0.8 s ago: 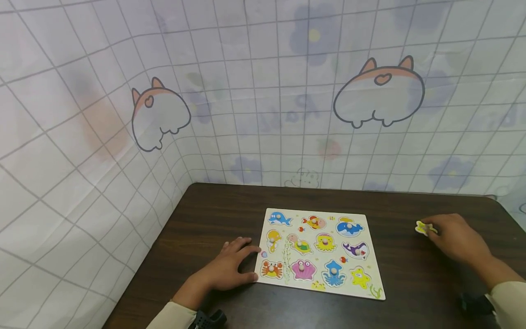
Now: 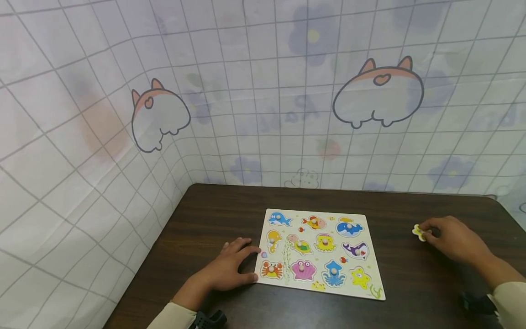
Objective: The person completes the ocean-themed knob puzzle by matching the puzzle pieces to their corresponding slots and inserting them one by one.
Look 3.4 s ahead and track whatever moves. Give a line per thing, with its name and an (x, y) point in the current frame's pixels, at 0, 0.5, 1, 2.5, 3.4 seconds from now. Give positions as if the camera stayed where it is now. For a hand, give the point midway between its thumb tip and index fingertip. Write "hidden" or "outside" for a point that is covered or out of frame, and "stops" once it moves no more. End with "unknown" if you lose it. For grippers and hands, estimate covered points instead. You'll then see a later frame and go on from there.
yellow starfish puzzle piece: (422, 232) (409, 239) (395, 250) (368, 273) hidden
right hand: (412, 231) (402, 239) (388, 248) (364, 270) unknown

